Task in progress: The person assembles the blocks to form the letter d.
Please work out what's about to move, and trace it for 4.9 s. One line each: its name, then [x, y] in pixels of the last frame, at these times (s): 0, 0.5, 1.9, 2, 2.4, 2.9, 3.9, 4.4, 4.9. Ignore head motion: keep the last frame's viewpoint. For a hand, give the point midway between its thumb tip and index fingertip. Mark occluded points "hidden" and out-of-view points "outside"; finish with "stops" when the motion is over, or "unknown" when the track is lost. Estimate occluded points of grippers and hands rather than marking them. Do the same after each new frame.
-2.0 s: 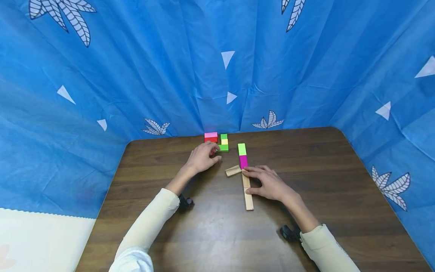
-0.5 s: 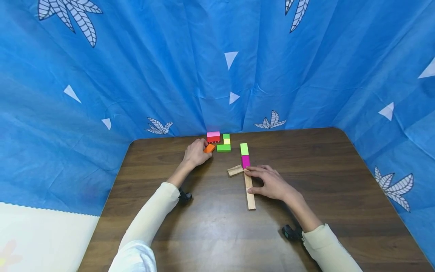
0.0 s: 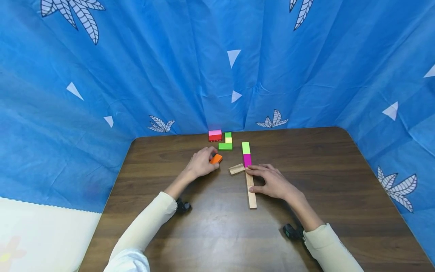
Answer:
orange rectangular block: [216, 159] [219, 170] [224, 175] stops
green rectangular block: [226, 147] [226, 147] [226, 147] [226, 147] [226, 147] [226, 147] [226, 146] [220, 151] [214, 160]
left hand: [217, 159] [221, 171] [227, 176] [227, 176] [227, 176] [225, 161] [224, 148] [218, 152] [212, 162]

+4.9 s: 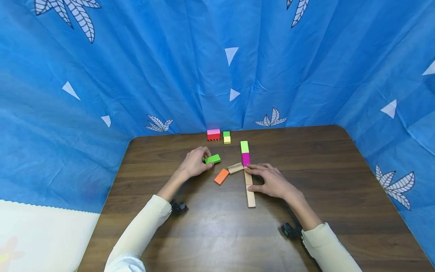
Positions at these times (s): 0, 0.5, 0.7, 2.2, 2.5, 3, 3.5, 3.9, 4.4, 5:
green rectangular block: [213, 159] [205, 174] [204, 180] [212, 191] stops
left hand: [210, 161] [203, 178] [201, 184] [212, 190] [213, 191] [213, 189] [209, 166] [214, 143] [214, 139] [212, 144]

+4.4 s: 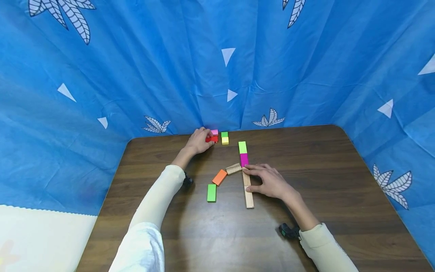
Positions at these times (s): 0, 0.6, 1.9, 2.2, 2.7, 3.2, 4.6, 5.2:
red rectangular block: [212, 139] [210, 143] [200, 183] [198, 198] [201, 211] [207, 215] [216, 211] [214, 211]
left hand: [212, 140] [210, 145] [201, 187] [198, 201] [202, 216] [205, 218] [209, 227] [208, 226]

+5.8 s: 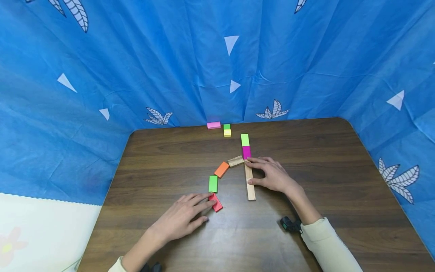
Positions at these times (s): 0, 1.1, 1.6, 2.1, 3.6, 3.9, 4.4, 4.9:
light pink rectangular block: [214, 125] [214, 125] [213, 131] [218, 158] [232, 209] stops
left hand: [211, 210] [213, 126] [212, 132] [216, 160] [233, 214] stops

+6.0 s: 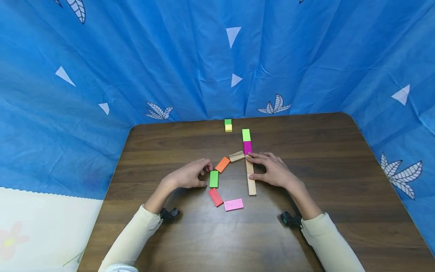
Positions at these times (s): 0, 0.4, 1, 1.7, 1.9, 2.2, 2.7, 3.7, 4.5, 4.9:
left hand: [208, 179] [211, 181] [209, 185] [213, 200] [214, 201] [217, 204] [219, 204] [235, 215] stops

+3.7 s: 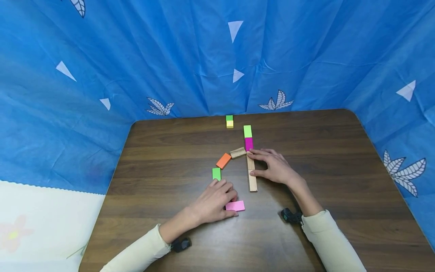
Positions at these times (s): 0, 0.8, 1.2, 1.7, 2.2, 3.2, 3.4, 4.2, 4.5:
small yellow cube: [230, 124] [230, 124] [230, 124] [230, 124] [230, 124] [230, 126] [233, 132] [247, 175] [248, 190]
left hand: [236, 211] [235, 208] [235, 208] [236, 207] [230, 145] [230, 127] [233, 133] [249, 179] [249, 194]

